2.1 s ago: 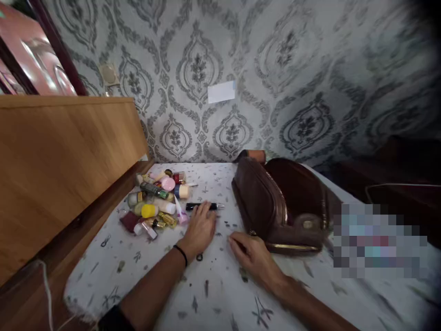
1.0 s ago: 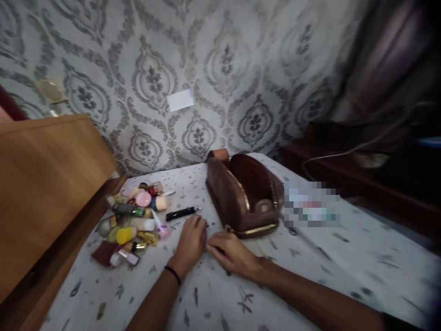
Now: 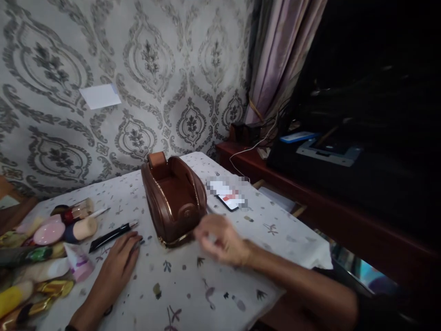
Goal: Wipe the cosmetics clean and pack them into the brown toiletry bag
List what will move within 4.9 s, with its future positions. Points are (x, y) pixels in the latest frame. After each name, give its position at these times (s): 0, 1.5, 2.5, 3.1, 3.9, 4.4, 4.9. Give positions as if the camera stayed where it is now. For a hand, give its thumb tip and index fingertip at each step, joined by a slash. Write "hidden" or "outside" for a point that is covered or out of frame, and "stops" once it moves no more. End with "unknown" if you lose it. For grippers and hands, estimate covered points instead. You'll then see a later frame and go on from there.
left hand: (138, 249)/(142, 239) (138, 249)/(142, 239) (138, 250)/(143, 239) (138, 250)/(143, 239) (138, 251)/(143, 240) (139, 247)/(145, 238) (104, 244)/(116, 236)
right hand: (195, 233)/(196, 242) (245, 182)/(248, 181) (246, 189)/(249, 184) (236, 205)/(240, 186) (237, 205)/(239, 188) (172, 279)/(179, 287) (110, 252)/(103, 250)

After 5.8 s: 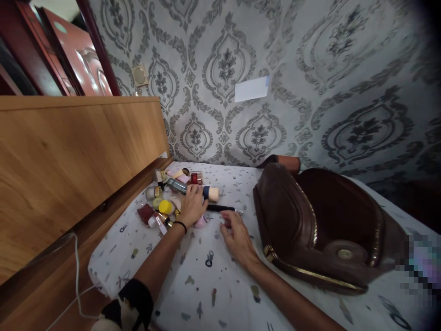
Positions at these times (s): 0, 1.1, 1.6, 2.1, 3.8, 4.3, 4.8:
white wipe: hidden hidden hidden hidden (169, 189) (180, 181) hidden
dark green cosmetic tube: (176, 186) hidden (187, 197) (188, 192) stops
left hand: (206, 199)/(206, 190) (200, 198)/(203, 195) (195, 187)/(194, 181) (192, 178)/(193, 174) (178, 171)/(177, 168) (188, 170)/(186, 165) (202, 169)/(200, 166)
right hand: (222, 223)/(218, 214) (223, 225)/(217, 218) (222, 225)/(216, 219) (223, 226)/(216, 220) (222, 225)/(216, 222) stops

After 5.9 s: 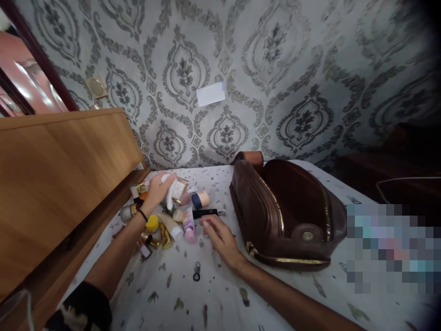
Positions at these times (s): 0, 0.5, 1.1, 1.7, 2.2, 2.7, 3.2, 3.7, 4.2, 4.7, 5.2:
square gold compact with glittery lid: (178, 189) (215, 243) (212, 256) (210, 249) (219, 246) (219, 259) (223, 245) (217, 247) (219, 260) (220, 257) (206, 247)
white wipe: (169, 191) (206, 255) (205, 255) (196, 244) (200, 237) (203, 246) (201, 241) (198, 240) (206, 247) (208, 246) (192, 228)
left hand: (173, 174)/(172, 181) (207, 227)/(208, 214) (210, 239)/(206, 226) (195, 224)/(198, 219) (207, 233)/(204, 221) (212, 248)/(211, 221) (207, 236)/(207, 221) (205, 232)/(209, 231) (219, 263)/(214, 225) (220, 254)/(219, 235) (199, 226)/(204, 222)
right hand: (201, 222)/(197, 223) (218, 232)/(203, 237) (212, 251)/(201, 246) (216, 241)/(199, 241) (225, 233)/(210, 234) (221, 241)/(206, 249) (232, 229)/(213, 225) (217, 273)/(208, 264) (212, 279)/(208, 234) (206, 274)/(206, 237) (214, 247)/(212, 257)

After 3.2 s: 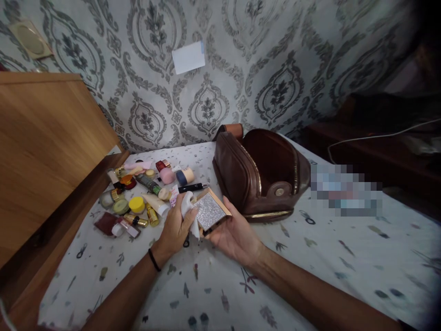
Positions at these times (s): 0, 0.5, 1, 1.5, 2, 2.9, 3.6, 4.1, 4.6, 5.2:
square gold compact with glittery lid: (210, 211) (205, 213) (206, 224) (208, 222) (194, 215) (201, 204) (200, 201) (203, 200) (202, 205) (204, 198)
white wipe: (189, 211) (186, 211) (194, 216) (196, 215) (179, 201) (179, 204) (183, 200) stops
left hand: (195, 206)/(194, 194) (192, 203)/(196, 202) (207, 226)/(201, 195) (208, 219)/(205, 203) (186, 197)/(191, 194) (185, 198)/(190, 189) (200, 217)/(185, 181) (189, 203)/(187, 185) (211, 228)/(184, 181) (190, 203)/(190, 187)
right hand: (218, 197)/(200, 196) (206, 234)/(197, 229) (202, 241)/(196, 204) (195, 239)/(193, 207) (202, 214)/(200, 223) (212, 196)/(207, 209) (206, 210)/(202, 206) (211, 204)/(209, 207) (205, 214)/(207, 196) (215, 198)/(214, 190)

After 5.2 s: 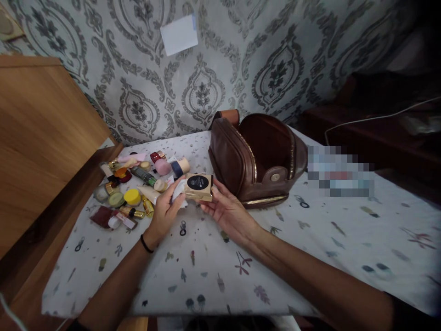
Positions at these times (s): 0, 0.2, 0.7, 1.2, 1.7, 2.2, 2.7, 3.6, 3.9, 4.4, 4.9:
square gold compact with glittery lid: (198, 187) (198, 186) (199, 199) (197, 196) (191, 189) (195, 188) (195, 198) (201, 200) (199, 195) (190, 198) (242, 148)
white wipe: (179, 192) (178, 191) (198, 195) (190, 193) (182, 192) (173, 191) (182, 193) (196, 205) (193, 198) (170, 189) (176, 197)
left hand: (185, 192)/(185, 177) (183, 191)/(184, 176) (197, 208)/(207, 185) (192, 197)/(192, 177) (191, 198)/(187, 178) (180, 187)/(181, 180) (187, 194)/(187, 179) (202, 211)/(204, 187) (196, 201)/(195, 183) (174, 184)/(176, 183) (178, 185)/(180, 186)
right hand: (210, 186)/(209, 179) (209, 188)/(208, 186) (198, 203)/(194, 188) (202, 200)/(199, 184) (204, 197)/(200, 178) (204, 195)/(201, 193) (194, 210)/(196, 203) (202, 194)/(201, 199) (203, 194)/(202, 199) (200, 199)/(197, 201) (258, 149)/(245, 157)

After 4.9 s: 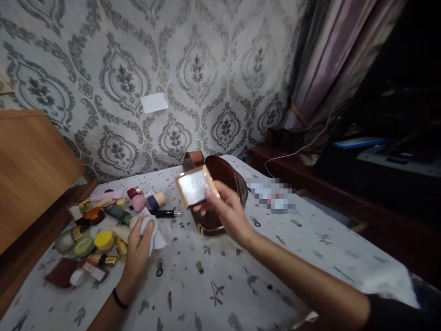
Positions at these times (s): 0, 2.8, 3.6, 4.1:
white wipe: (152, 232) (171, 238) stops
left hand: (153, 220)/(156, 220) (177, 240)/(177, 234) stops
right hand: (204, 188)/(201, 192) (205, 174)/(206, 168) (208, 180)/(209, 174) (207, 179)/(207, 172)

